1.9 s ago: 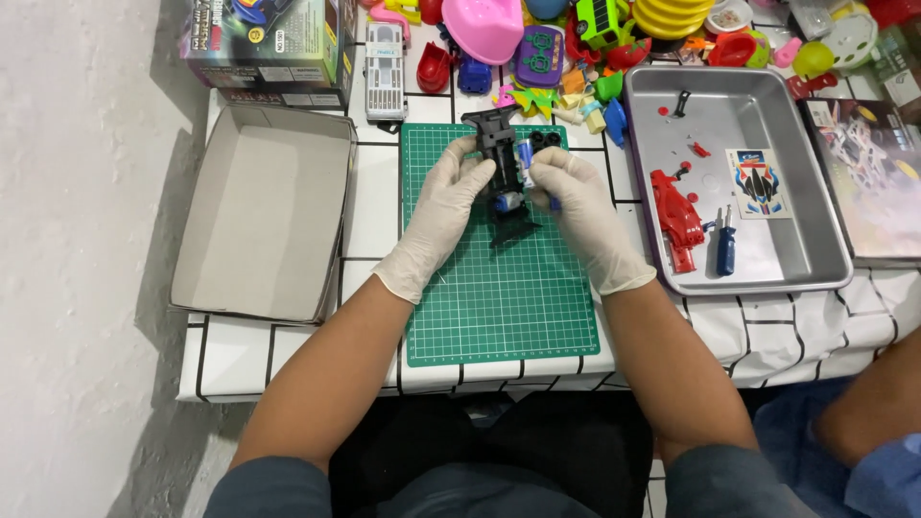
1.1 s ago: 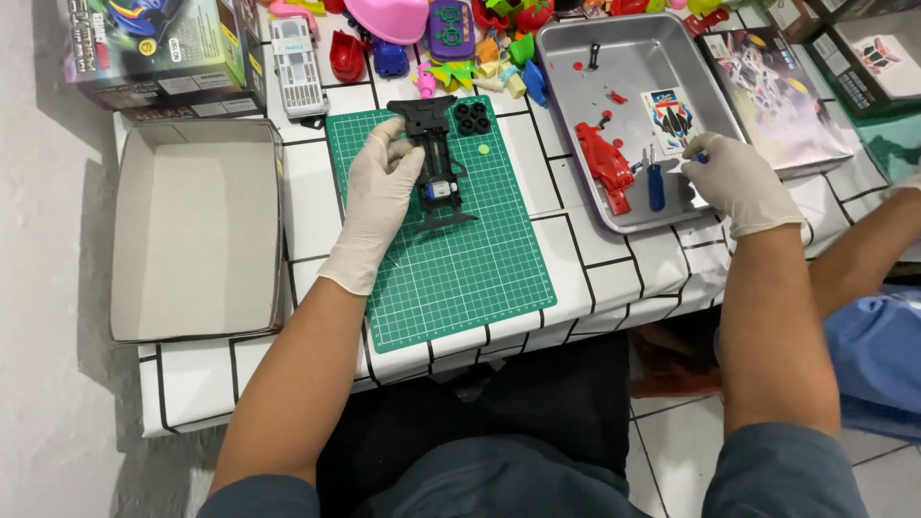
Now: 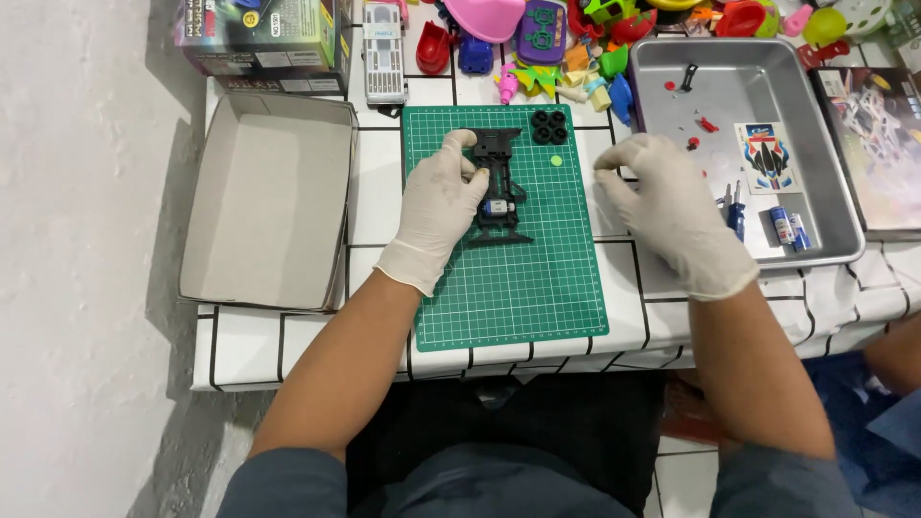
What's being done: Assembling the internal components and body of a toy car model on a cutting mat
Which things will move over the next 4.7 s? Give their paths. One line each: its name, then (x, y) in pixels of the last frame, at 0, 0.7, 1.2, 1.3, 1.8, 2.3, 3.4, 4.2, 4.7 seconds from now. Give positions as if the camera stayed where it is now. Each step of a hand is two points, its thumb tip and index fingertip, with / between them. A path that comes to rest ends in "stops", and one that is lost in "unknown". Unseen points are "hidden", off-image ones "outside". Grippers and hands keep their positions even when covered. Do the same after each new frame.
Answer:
thin metal axle: hidden (463, 191) (462, 189) (462, 189) (461, 188) (451, 152) (518, 146) (522, 149) (524, 156)
black toy wheel: (558, 137) (558, 137) (558, 137) (558, 137) (558, 137) (565, 133) (547, 148) stops
left hand: (483, 173)/(472, 143) (454, 147)/(457, 140) (462, 208)/(453, 206) (462, 209)/(454, 207) (441, 194)/(438, 207) (433, 168)/(431, 173) (498, 147)/(510, 136) (500, 148)/(516, 134) (504, 155)/(507, 156)
right hand: (601, 182)/(599, 173) (565, 157)/(564, 142) (576, 149)/(572, 140) (574, 149)/(570, 138) (572, 138)/(574, 124) (560, 140)/(569, 123) (548, 158)/(549, 129) (545, 159)/(549, 126) (545, 165)/(552, 136)

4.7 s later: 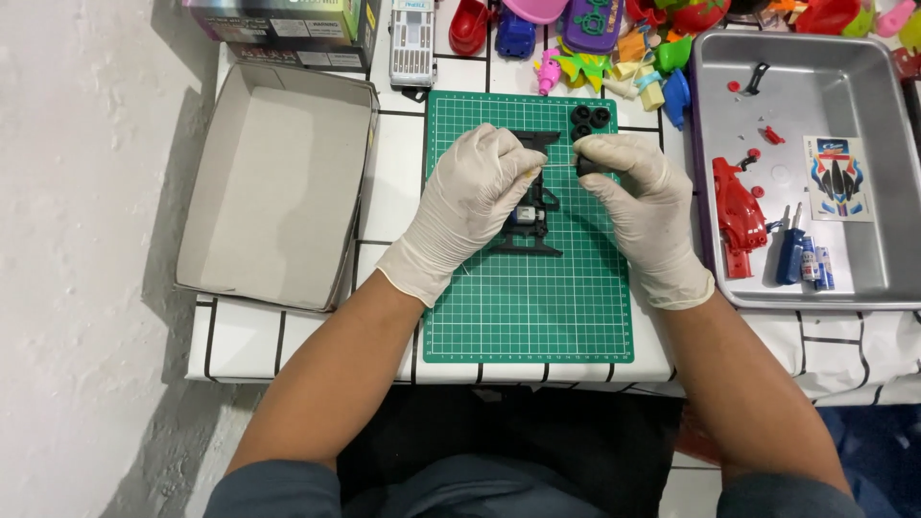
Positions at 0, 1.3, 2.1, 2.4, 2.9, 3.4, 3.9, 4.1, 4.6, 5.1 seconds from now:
black toy car chassis: (531, 199) (517, 200) (519, 195) (532, 227) (525, 245) (526, 237) (530, 239) (532, 239) stops
thin metal axle: (558, 165) hidden (613, 152) (614, 157) (617, 165) (621, 176) (596, 227) (587, 235) (576, 224) (560, 203)
black toy wheel: (586, 165) (655, 136) (642, 143) (644, 147) (649, 152) (654, 159) (636, 250) (627, 256) (615, 251) (596, 228)
small green gear: (594, 164) (594, 164) (594, 164) (594, 164) (552, 175) (535, 188) (538, 197) (538, 196) (536, 192) (537, 187)
left hand: (535, 162)/(540, 164) (487, 191)/(503, 170) (509, 225)/(495, 165) (530, 261)/(499, 204) (554, 186)/(562, 172) (533, 194)/(526, 196) (537, 200)/(529, 207) (539, 201)/(530, 208) (535, 196)/(533, 203) (534, 191)/(533, 201)
right hand: (581, 176)/(593, 144) (639, 127)/(649, 115) (631, 121)/(630, 110) (584, 176)/(599, 145) (560, 181)/(558, 172) (640, 170)/(634, 141) (597, 259)/(611, 238) (594, 263)/(601, 244) (584, 255)/(593, 232) (576, 235)/(575, 209)

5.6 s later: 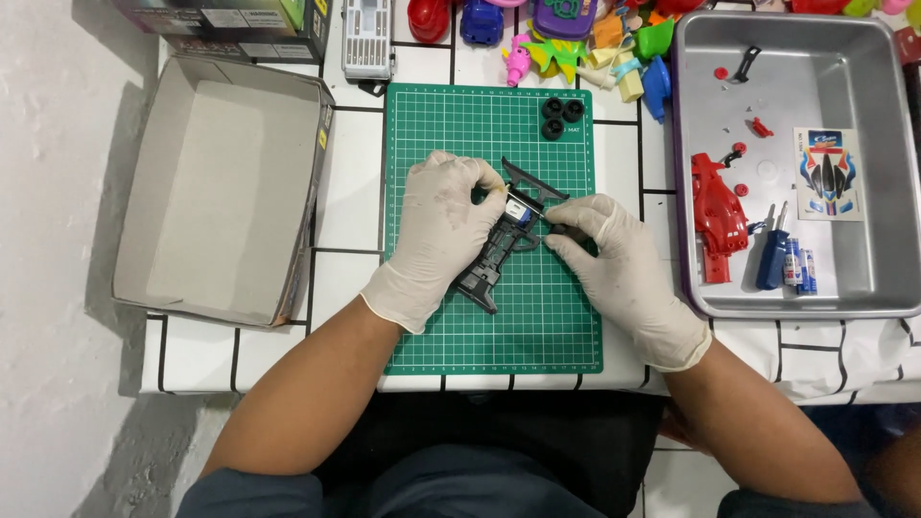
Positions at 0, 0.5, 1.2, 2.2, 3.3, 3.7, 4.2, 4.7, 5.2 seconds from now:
black toy car chassis: (502, 237) (505, 237) (509, 214) (513, 178) (531, 185) (530, 183) (524, 187) (533, 191) (522, 192)
thin metal axle: (527, 206) (532, 207) (535, 181) (526, 136) (542, 140) (542, 142) (530, 150) (539, 153) (530, 156)
black toy wheel: (564, 230) (568, 228) (574, 209) (574, 128) (580, 132) (583, 135) (573, 150) (584, 150) (572, 157)
small green gear: (507, 189) (507, 189) (512, 164) (504, 131) (519, 144) (524, 144) (519, 146) (525, 153) (518, 149)
left hand: (499, 191)/(498, 202) (506, 192)/(503, 201) (508, 166)/(503, 149) (496, 143)/(492, 118) (513, 160)/(508, 127) stops
right hand: (547, 237)/(545, 215) (546, 236)/(549, 207) (553, 217)/(560, 187) (568, 142)/(576, 104) (581, 137)/(585, 103) (583, 138)/(590, 106) (569, 157)/(579, 124) (581, 152)/(590, 120) (568, 163)/(581, 133)

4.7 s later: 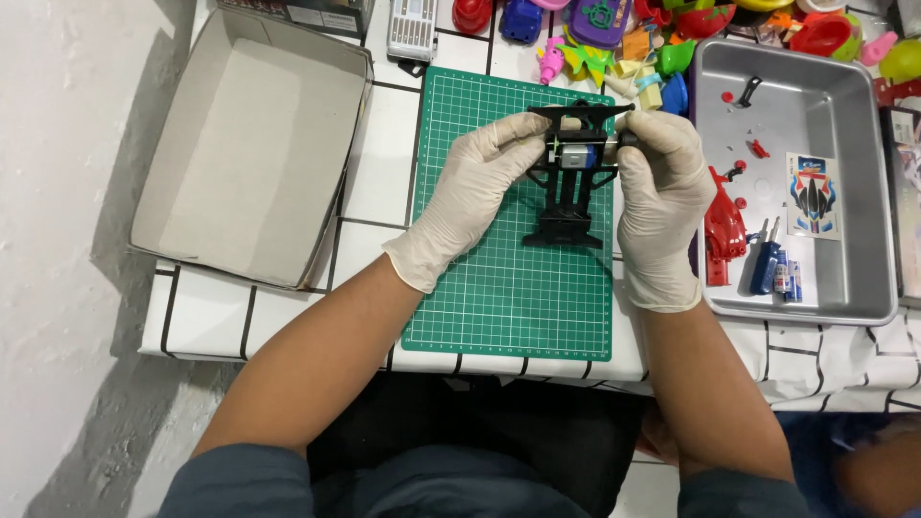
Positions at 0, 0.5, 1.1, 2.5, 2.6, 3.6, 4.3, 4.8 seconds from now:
black toy car chassis: (571, 178) (561, 179) (556, 184) (574, 124) (581, 150) (454, 88) (494, 113) (507, 113)
thin metal axle: (583, 142) (575, 144) (569, 149) (552, 95) (542, 145) (463, 136) (497, 167) (500, 169)
black toy wheel: (627, 142) (616, 148) (604, 155) (581, 64) (550, 109) (431, 144) hidden hidden
black toy wheel: (582, 130) (582, 130) (582, 130) (582, 130) (582, 130) (582, 130) (555, 158) (540, 169)
small green gear: (554, 148) (547, 144) (545, 147) (536, 115) (543, 171) (485, 124) (516, 162) (522, 165)
left hand: (546, 142)/(552, 118) (549, 144)/(546, 116) (545, 147)/(549, 118) (496, 107)/(521, 89) (467, 87)/(535, 101) (433, 59)/(467, 32) (499, 96)/(531, 76) (514, 96)/(529, 84)
right hand: (625, 144)/(635, 115) (612, 153)/(627, 126) (593, 163)/(613, 125) (603, 144)/(641, 87) (610, 145)/(646, 87) (488, 230)/(477, 207) (550, 166)/(542, 147) (542, 175)/(552, 139)

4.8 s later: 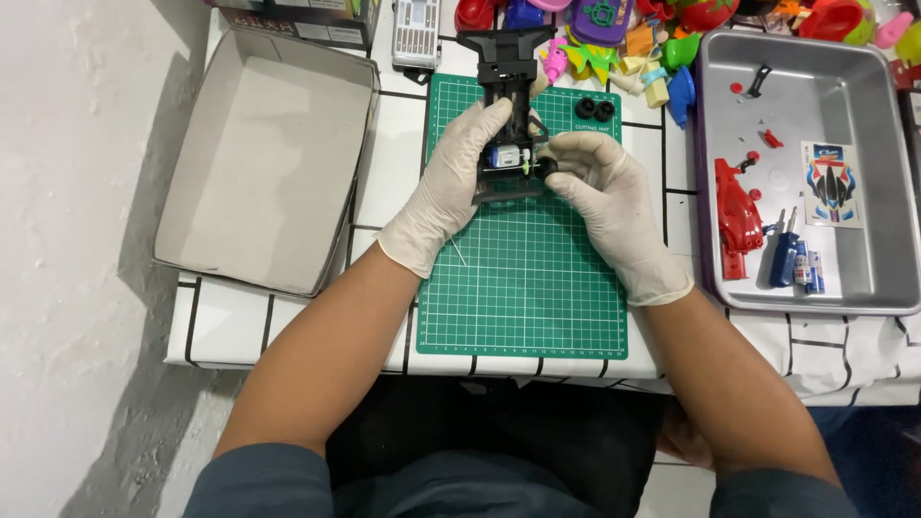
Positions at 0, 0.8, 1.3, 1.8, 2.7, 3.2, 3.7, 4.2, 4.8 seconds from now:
black toy car chassis: (509, 115) (512, 114) (510, 118) (517, 121) (514, 126) (514, 125) (537, 162) (541, 195) (542, 190)
thin metal axle: (505, 170) (507, 173) (508, 177) (514, 180) (516, 179) (515, 180) (524, 215) (530, 236) (528, 230)
black toy wheel: hidden hidden hidden hidden hidden hidden (496, 208) (512, 228) (509, 220)
black toy wheel: (545, 168) (546, 168) (547, 169) (546, 173) (550, 170) (551, 174) (555, 218) (553, 243) (552, 242)
small green gear: (527, 165) (525, 170) (527, 173) (530, 176) (535, 172) (535, 175) (542, 216) (545, 241) (545, 236)
left hand: (515, 97)/(530, 85) (516, 110)/(537, 120) (520, 115)/(547, 99) (529, 122)/(550, 111) (518, 123)/(530, 110) (518, 126)/(531, 116) (539, 164)/(553, 160) (552, 193)/(557, 184) (545, 187)/(557, 161)
right hand: (548, 175)/(556, 139) (555, 170)/(549, 152) (548, 182)/(550, 153) (551, 182)/(552, 160) (561, 163)/(548, 156) (575, 169)/(568, 145) (578, 161)/(591, 127) (553, 176)/(556, 132) (566, 169)/(562, 133)

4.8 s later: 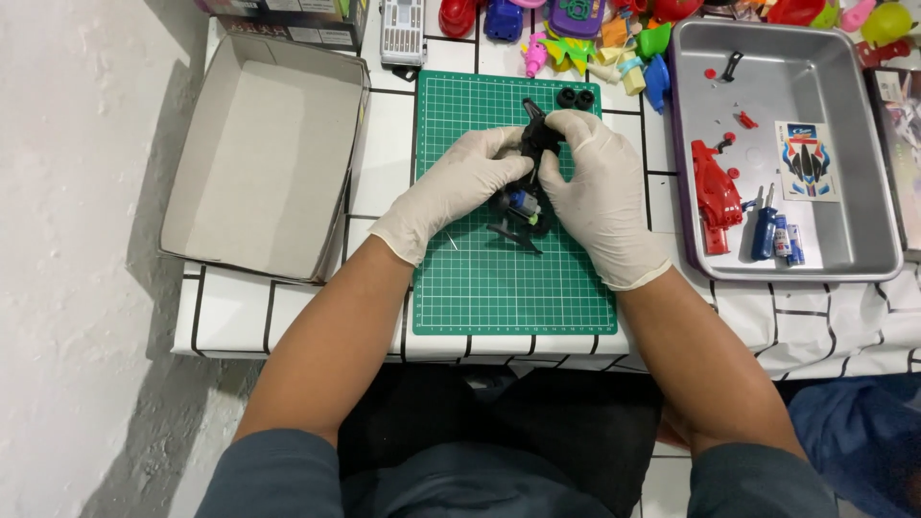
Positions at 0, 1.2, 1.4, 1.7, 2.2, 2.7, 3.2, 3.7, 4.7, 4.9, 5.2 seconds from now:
black toy car chassis: (530, 176) (505, 139) (506, 142) (511, 147) stops
thin metal axle: (518, 213) (493, 171) (493, 175) (497, 182) stops
thin metal axle: (452, 242) (452, 242) (462, 230) (464, 247) (497, 191) (499, 196) (501, 192) (501, 191) (542, 133) (523, 117) (520, 115)
black toy wheel: (541, 223) (520, 179) (520, 185) stops
small green gear: (534, 219) (510, 174) (509, 181) (514, 185) hidden hidden hidden hidden hidden hidden hidden
left hand: (532, 170)/(542, 146) (488, 122)/(479, 97) (489, 122)/(482, 99) (490, 127)/(485, 102) (493, 106)/(506, 95) (509, 137)/(520, 124) (507, 144)/(516, 134) (505, 135)/(516, 127) (533, 126)/(534, 116) (511, 107)/(512, 104) (499, 99)/(502, 103)
right hand: (551, 153)/(545, 118) (476, 242)/(495, 239) (490, 243)/(511, 245) (497, 243)/(514, 242) (560, 147)/(556, 145) (542, 203)/(535, 198) (532, 207)/(526, 203) (531, 204)/(529, 197) (568, 128)/(555, 124) (593, 113)/(609, 75) (582, 109)/(589, 77)

